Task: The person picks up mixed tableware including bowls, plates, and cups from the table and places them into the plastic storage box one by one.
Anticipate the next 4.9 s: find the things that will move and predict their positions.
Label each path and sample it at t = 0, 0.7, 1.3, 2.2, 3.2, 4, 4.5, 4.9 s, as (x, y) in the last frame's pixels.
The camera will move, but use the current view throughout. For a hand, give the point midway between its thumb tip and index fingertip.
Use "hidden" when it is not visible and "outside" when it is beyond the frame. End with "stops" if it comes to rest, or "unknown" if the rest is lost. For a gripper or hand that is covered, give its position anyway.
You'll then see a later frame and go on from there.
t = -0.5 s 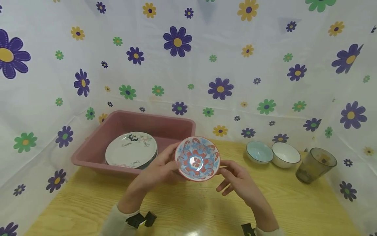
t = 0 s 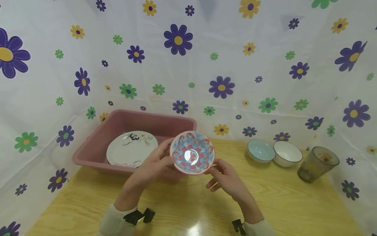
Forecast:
red and blue patterned bowl: (192, 153) (184, 148) (178, 143) (160, 133) (139, 129) (134, 131) (132, 133) (132, 135)
left hand: (173, 146) (165, 141) (158, 138) (143, 132) (127, 129) (121, 131) stops
right hand: (199, 162) (190, 154) (183, 154) (181, 157) stops

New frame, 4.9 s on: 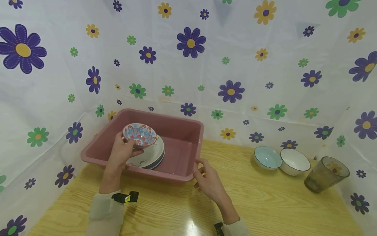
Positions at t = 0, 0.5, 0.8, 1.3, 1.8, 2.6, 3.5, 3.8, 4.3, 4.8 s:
red and blue patterned bowl: (140, 135) (144, 135) (155, 137) (167, 139) (175, 142) (180, 144) stops
left hand: (128, 133) (132, 134) (143, 134) (154, 136) (163, 138) (166, 142) stops

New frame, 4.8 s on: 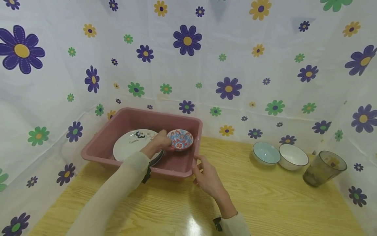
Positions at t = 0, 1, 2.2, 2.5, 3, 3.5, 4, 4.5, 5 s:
left hand: (165, 141) (166, 142) (171, 138) (176, 139) (180, 144) (187, 150) (190, 152) (192, 153) (195, 156)
right hand: (186, 157) (186, 157) (188, 156) (192, 156) (199, 154) (207, 155) (224, 154) (249, 153) (263, 155)

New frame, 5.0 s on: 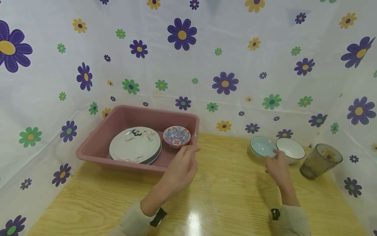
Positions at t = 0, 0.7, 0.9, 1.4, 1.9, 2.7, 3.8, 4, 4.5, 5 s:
light blue bowl: (263, 147) (263, 147) (263, 147) (263, 148) (264, 148) (264, 148) (265, 149) (264, 148) (260, 146) (255, 147)
left hand: (192, 153) (198, 158) (198, 158) (199, 159) (199, 160) (199, 161) (199, 157) (201, 155) (207, 151) (213, 149)

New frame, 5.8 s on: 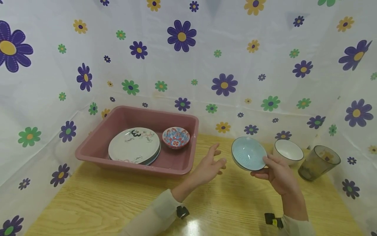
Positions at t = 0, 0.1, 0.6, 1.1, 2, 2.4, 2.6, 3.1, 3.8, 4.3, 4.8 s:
light blue bowl: (249, 154) (248, 155) (241, 160) (238, 164) (236, 165) (235, 166) (235, 165) (234, 165) (231, 165) (227, 161) (217, 155)
left hand: (215, 148) (215, 148) (213, 149) (217, 153) (215, 155) (214, 155) (214, 156) (213, 156) (210, 155) (207, 153) (197, 147)
right hand: (248, 150) (247, 151) (242, 155) (239, 157) (237, 158) (237, 158) (237, 157) (236, 157) (234, 155) (231, 152) (220, 152)

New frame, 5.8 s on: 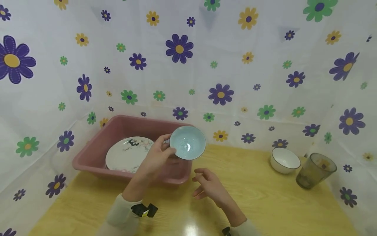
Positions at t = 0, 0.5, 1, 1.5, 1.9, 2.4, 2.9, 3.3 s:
light blue bowl: (187, 143) (177, 137) (173, 135) (170, 134) (170, 135) (173, 138) (174, 140) (175, 141)
left hand: (170, 140) (161, 135) (158, 133) (157, 133) (156, 133) (159, 136) (160, 138) (162, 138)

